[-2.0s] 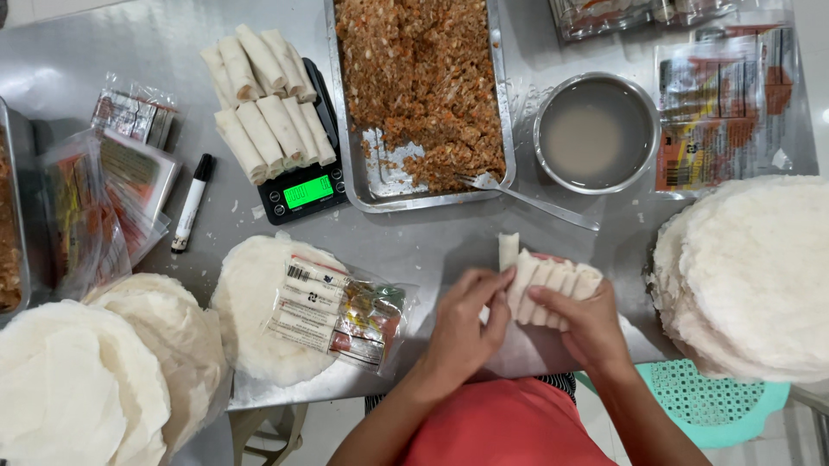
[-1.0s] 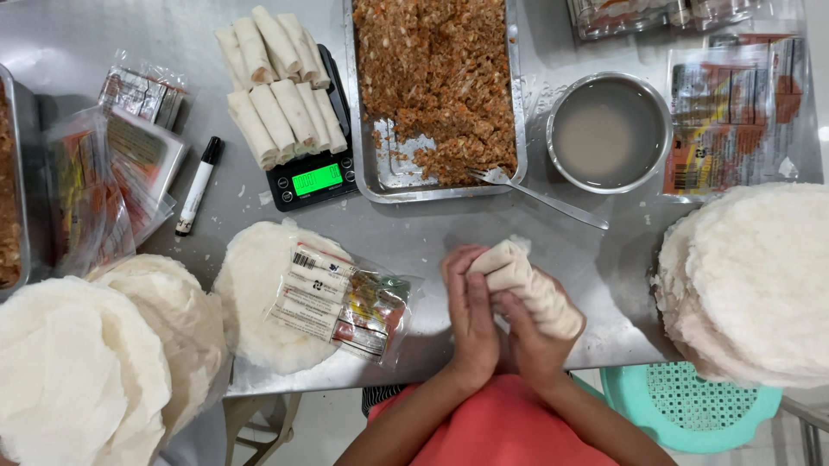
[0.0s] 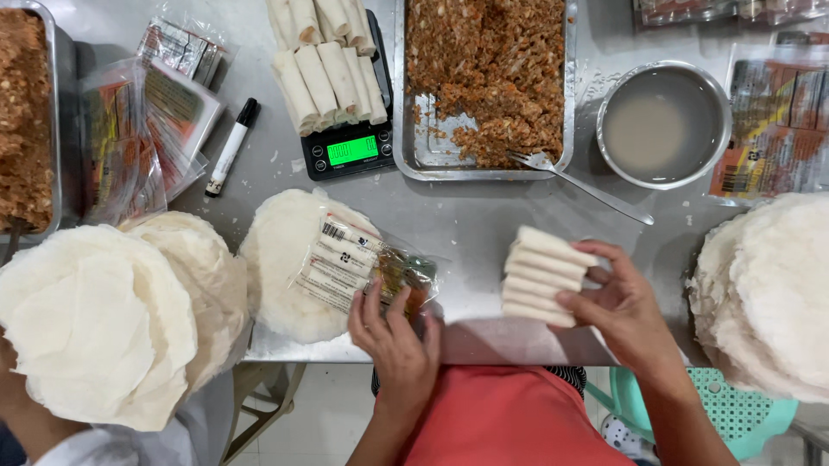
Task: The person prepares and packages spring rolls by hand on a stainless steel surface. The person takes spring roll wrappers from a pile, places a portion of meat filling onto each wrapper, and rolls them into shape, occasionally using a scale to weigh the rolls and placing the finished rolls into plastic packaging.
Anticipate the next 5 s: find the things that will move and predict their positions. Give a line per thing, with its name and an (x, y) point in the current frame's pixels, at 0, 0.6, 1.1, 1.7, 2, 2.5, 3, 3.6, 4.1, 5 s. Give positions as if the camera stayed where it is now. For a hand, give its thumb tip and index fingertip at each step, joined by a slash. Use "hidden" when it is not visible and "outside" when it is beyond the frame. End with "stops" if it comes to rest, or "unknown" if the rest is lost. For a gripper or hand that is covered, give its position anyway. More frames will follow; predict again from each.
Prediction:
bunch of spring rolls: (544, 277) (472, 289) (517, 262) (511, 253) (501, 251) (501, 251) (501, 251) (489, 257) hidden hidden
printed plastic bag of spring rolls: (365, 272) (386, 273) (454, 248) (469, 248) (466, 245) (458, 246) (452, 248) (455, 251) outside outside
printed clear plastic bag: (775, 135) (775, 135) (775, 135) (775, 135) (775, 135) (775, 135) (775, 135) (775, 135) (775, 135) outside
left hand: (427, 306)/(405, 290) (423, 326)/(412, 329) (481, 301)/(458, 232) (500, 298)/(498, 242) (496, 292)/(511, 241) (511, 296)/(522, 256) (501, 278)/(470, 232) (446, 243)/(404, 199) (414, 257)/(388, 221) (469, 266)/(462, 228)
right hand: (562, 300)/(575, 249) (488, 303)/(498, 258) (526, 282)/(542, 238) (511, 282)/(526, 239) (574, 272)/(566, 251) (552, 286)/(546, 266) (554, 289)/(561, 256) (504, 282)/(503, 306) outside outside

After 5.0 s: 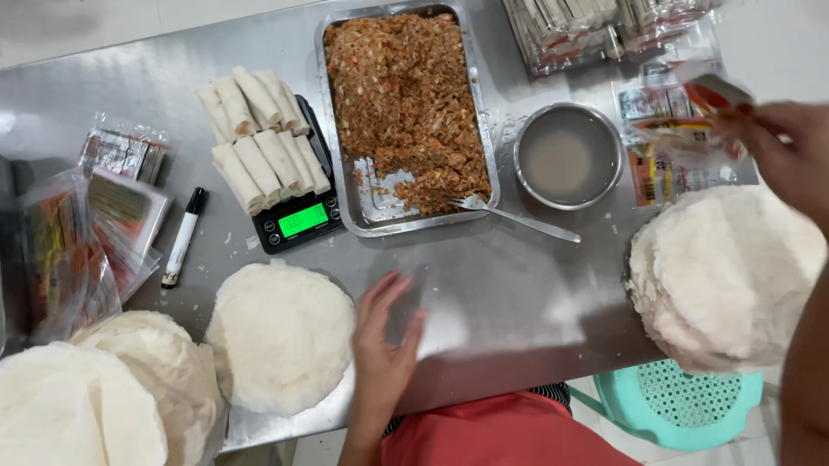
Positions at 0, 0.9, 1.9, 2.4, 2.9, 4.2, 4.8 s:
printed clear plastic bag: (686, 116) (340, 292) stops
bunch of spring rolls: (251, 104) (251, 104) (181, 53) (479, 272) (515, 297) (528, 305) (526, 304)
left hand: (421, 312)/(409, 279) (286, 328)/(253, 247) (150, 55)/(129, 21) (484, 282)/(463, 236) (490, 315)/(487, 277) (459, 296)/(448, 259) (509, 324)/(501, 289)
right hand: (721, 115)/(723, 139) (365, 236)/(362, 182) (163, 59)/outside (496, 303)/(504, 254) (522, 314)/(517, 256) (502, 293)/(497, 260) (489, 303)/(484, 266)

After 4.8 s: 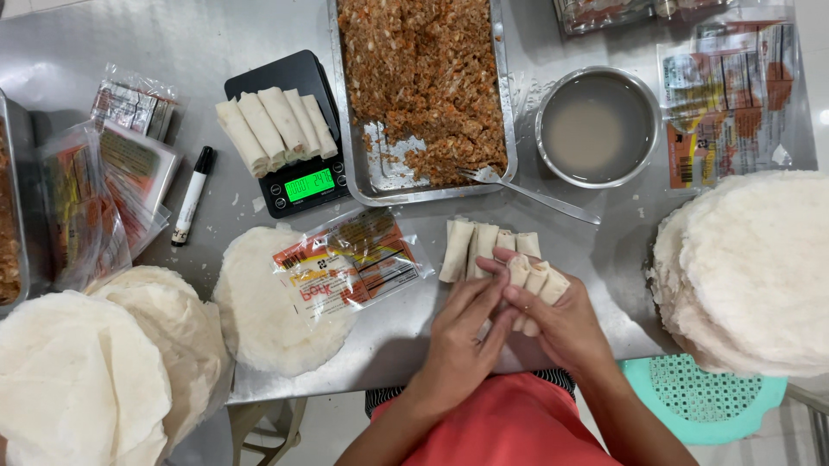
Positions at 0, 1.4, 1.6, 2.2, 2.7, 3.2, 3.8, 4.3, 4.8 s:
printed clear plastic bag: (347, 263) (347, 263) (347, 263) (347, 263) (347, 263) (347, 263) (366, 287) (364, 270) (367, 303)
bunch of spring rolls: (535, 287) (538, 281) (560, 287) (547, 281) (528, 299) (486, 310) (532, 328) (449, 320) (445, 315)
left hand: (513, 308)/(508, 271) (498, 283)/(492, 251) (519, 292)/(526, 263) (515, 291)/(496, 243) (476, 287)/(489, 258) (488, 314)/(475, 279) (385, 356)/(380, 346) (399, 334)/(393, 315) (437, 347)/(405, 302)
right hand: (493, 284)/(492, 245) (521, 278)/(528, 255) (538, 284)/(543, 259) (536, 287)/(539, 262) (503, 301)/(513, 286) (499, 333)/(492, 289) (554, 349)/(534, 282) (456, 334)/(460, 284) (448, 334)/(460, 278)

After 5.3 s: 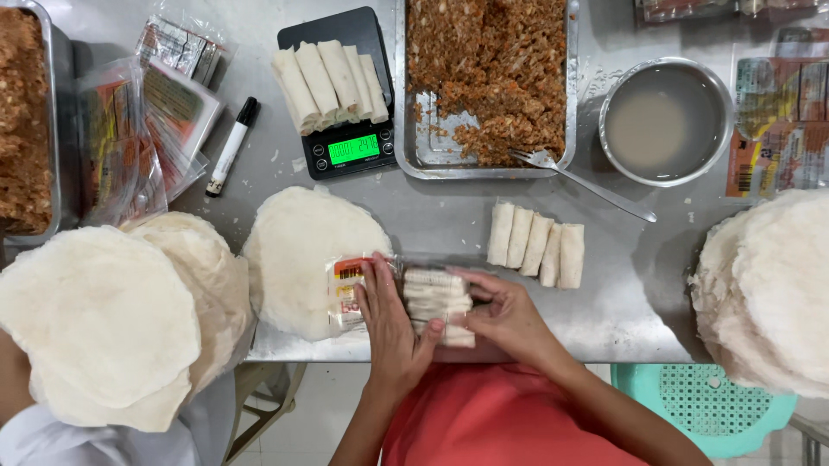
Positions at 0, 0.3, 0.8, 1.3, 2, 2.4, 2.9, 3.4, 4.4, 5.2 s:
printed clear plastic bag: (389, 293) (402, 252) (414, 273) (438, 285) (395, 248) stops
bunch of spring rolls: (438, 306) (426, 258) (401, 273) (411, 280) (380, 227) stops
row of spring rolls: (536, 243) (536, 243) (536, 243) (536, 243) (538, 241) (554, 251) (563, 255) (607, 265) (595, 275) (617, 275)
left hand: (440, 319)/(381, 261) (473, 323)/(459, 276) (476, 319)/(487, 301) (415, 248)/(397, 221) (492, 246)/(486, 205) (545, 277)/(536, 230) (561, 279)/(551, 241) (568, 263)/(561, 234) (557, 285)/(563, 246) (564, 264)/(564, 242)
right hand: (448, 322)/(445, 271) (453, 306)/(456, 247) (451, 293)/(434, 249) (454, 301)/(431, 259) (556, 253)/(576, 214) (570, 276)/(584, 221) (559, 281)/(578, 240) (606, 246)/(596, 225) (565, 272)/(568, 232) (593, 255)/(602, 219)

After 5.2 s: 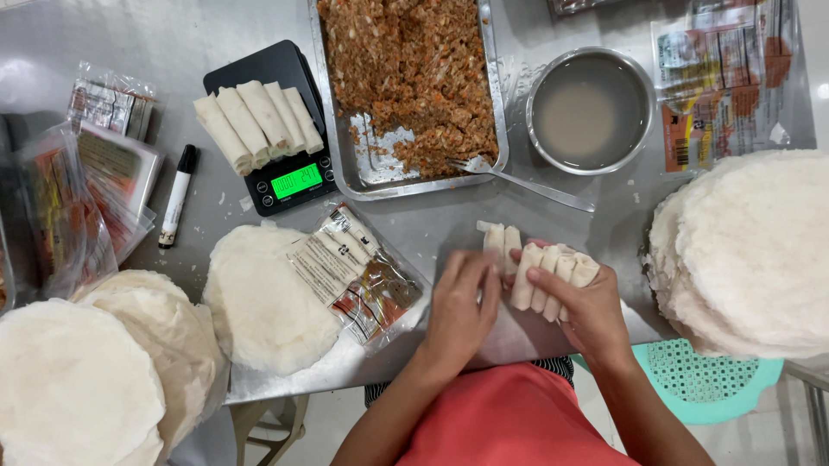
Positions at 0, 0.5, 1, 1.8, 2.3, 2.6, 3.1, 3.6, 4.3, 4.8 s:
printed clear plastic bag: (355, 273) (355, 273) (355, 273) (355, 273) (355, 273) (355, 273) (355, 273) (365, 268) (407, 264) (392, 257)
bunch of spring rolls: (334, 255) (334, 255) (334, 255) (334, 255) (334, 255) (334, 255) (334, 255) (344, 260) (366, 249) (361, 247)
row of spring rolls: (553, 278) (558, 278) (544, 275) (559, 285) (542, 273) (519, 291) (480, 312) (459, 368) (457, 281) (416, 273)
left hand: (505, 273)/(503, 251) (501, 270)/(486, 232) (505, 286)/(492, 244) (504, 267)/(499, 244) (509, 273)/(492, 236) (472, 277)/(483, 251) (487, 320)/(462, 278) (405, 318)/(400, 318) (425, 308)/(391, 249) (425, 313)/(419, 264)
right hand: (524, 264)/(533, 225) (530, 266)/(538, 228) (524, 274)/(531, 236) (531, 280)/(541, 242) (525, 268)/(543, 230) (510, 289)/(509, 292) (496, 332)/(486, 285) (478, 369)/(460, 318) (468, 309)/(482, 256) (433, 304)/(442, 249)

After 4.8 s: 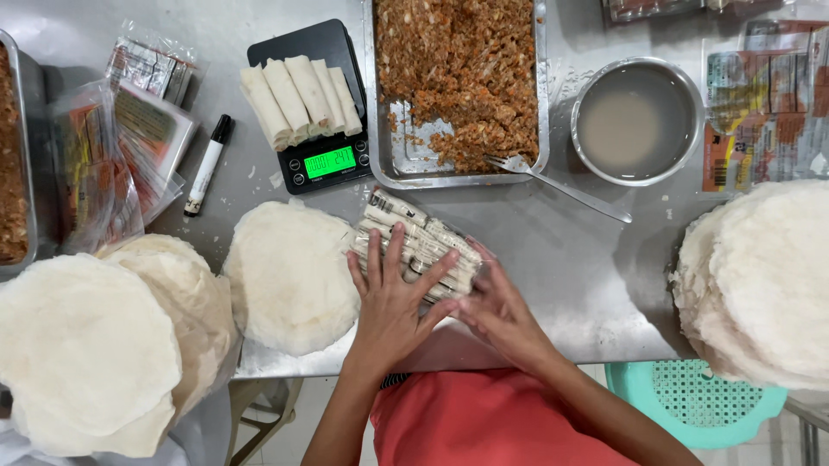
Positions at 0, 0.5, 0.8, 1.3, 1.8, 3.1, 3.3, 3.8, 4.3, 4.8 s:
printed clear plastic bag: (421, 246) (416, 245) (415, 247) (419, 247) (429, 259) outside stops
printed clear plastic bag: (763, 120) (763, 120) (763, 120) (763, 120) (763, 120) (776, 108) (749, 138) (406, 254) (325, 249) (325, 249)
stack of spring rolls: (301, 101) (301, 101) (301, 101) (301, 101) (301, 101) (301, 101) (301, 101) (301, 101) (292, 96) (438, 230)
left hand: (456, 304)/(455, 254) (486, 272)/(496, 245) (459, 312)/(459, 284) (446, 271)/(416, 226) (380, 253)/(371, 228) (385, 259)/(389, 241) (484, 305)/(453, 221) (373, 267)/(370, 280) (290, 155)/(231, 44) (424, 266)/(422, 179)
right hand: (464, 296)/(476, 242) (496, 277)/(485, 257) (486, 309)/(471, 293) (487, 292)/(473, 274) (482, 292)/(485, 320) (798, 88)/(823, 76) (815, 139)/(809, 140) (447, 257)/(453, 205) (346, 134)/(282, 41) (462, 260)/(430, 183)

